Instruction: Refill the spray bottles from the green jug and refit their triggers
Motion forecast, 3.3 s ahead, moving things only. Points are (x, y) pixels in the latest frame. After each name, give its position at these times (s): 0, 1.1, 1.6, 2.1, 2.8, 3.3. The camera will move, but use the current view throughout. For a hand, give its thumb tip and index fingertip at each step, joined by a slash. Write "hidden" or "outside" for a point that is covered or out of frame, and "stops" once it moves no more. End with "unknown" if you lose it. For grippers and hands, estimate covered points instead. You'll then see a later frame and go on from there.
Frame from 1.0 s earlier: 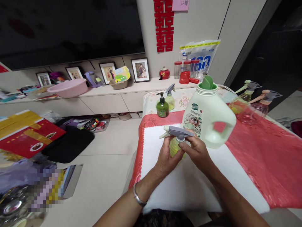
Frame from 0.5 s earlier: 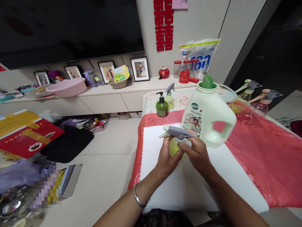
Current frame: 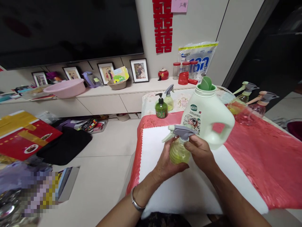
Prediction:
ribbed yellow spray bottle with trigger: (179, 150) (179, 152) (184, 153) (183, 150) hidden (299, 126)
left hand: (190, 167)/(176, 137) (188, 167)/(181, 140) (181, 161)/(186, 144) (178, 165)/(186, 143) (180, 158)/(185, 147) (182, 160)/(188, 150)
right hand: (183, 141)/(179, 138) (182, 145)/(178, 137) (181, 151)/(183, 136) (176, 161)/(181, 138) (271, 133)/(294, 122) (268, 126)/outside

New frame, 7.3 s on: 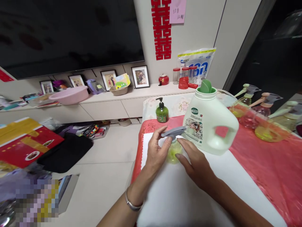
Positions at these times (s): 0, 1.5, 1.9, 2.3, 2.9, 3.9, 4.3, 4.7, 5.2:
small pale yellow spray bottle: (174, 151) (179, 158) stops
grey spray trigger with dip tube: (174, 132) (180, 143) (180, 142) (180, 141) (180, 141) (178, 139) (179, 141) (176, 143) (180, 144)
left hand: (170, 138)/(167, 128) (186, 157)/(181, 150) (187, 158)/(179, 150) unknown
right hand: (179, 152)/(177, 140) (178, 151)/(178, 148) (179, 151)/(177, 147) (177, 152)/(180, 145) (179, 150)/(177, 146) (177, 152)/(179, 135) (176, 151)/(182, 131) (177, 152)/(184, 128) (180, 150)/(185, 127)

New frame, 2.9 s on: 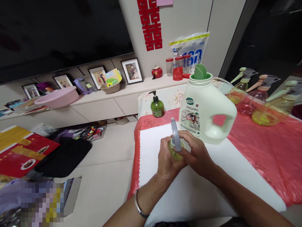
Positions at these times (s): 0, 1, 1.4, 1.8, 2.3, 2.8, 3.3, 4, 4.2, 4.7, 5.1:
grey spray trigger with dip tube: (176, 134) (174, 133) (175, 135) (172, 137) (177, 138) (180, 138) (180, 137) (177, 134) (177, 134) (181, 131) (182, 132)
left hand: (187, 154)/(174, 142) (187, 153)/(174, 139) (188, 153)/(179, 136) (187, 153)/(182, 140) (185, 154)/(176, 139) (186, 153)/(174, 139) stops
right hand: (177, 144)/(174, 140) (174, 146)/(175, 128) (173, 145)/(179, 124) (175, 146)/(180, 120) (178, 144)/(182, 119) (174, 145)/(181, 120) (174, 147)/(178, 120) (185, 136)/(176, 125) (180, 149)/(176, 125) (187, 131)/(189, 118) (190, 133)/(192, 127)

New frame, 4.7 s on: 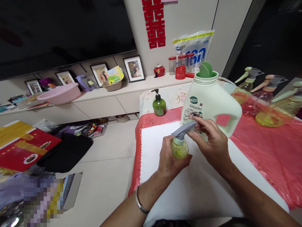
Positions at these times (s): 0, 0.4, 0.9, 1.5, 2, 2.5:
small pale yellow spray bottle: (180, 149) (180, 149) (179, 147) (181, 150) (182, 152) (184, 153)
grey spray trigger with dip tube: (184, 130) (185, 131) (222, 121) (194, 121) (179, 127) (171, 130)
left hand: (188, 155)/(176, 139) (188, 155)/(176, 138) (188, 155)/(175, 138) (191, 159)/(177, 138) (191, 158)/(182, 140) (192, 159)/(180, 139)
right hand: (190, 131)/(192, 117) (194, 133)/(195, 126) (235, 127)/(243, 117) (199, 132)/(204, 127) (181, 134)/(187, 134) (177, 137)/(180, 138)

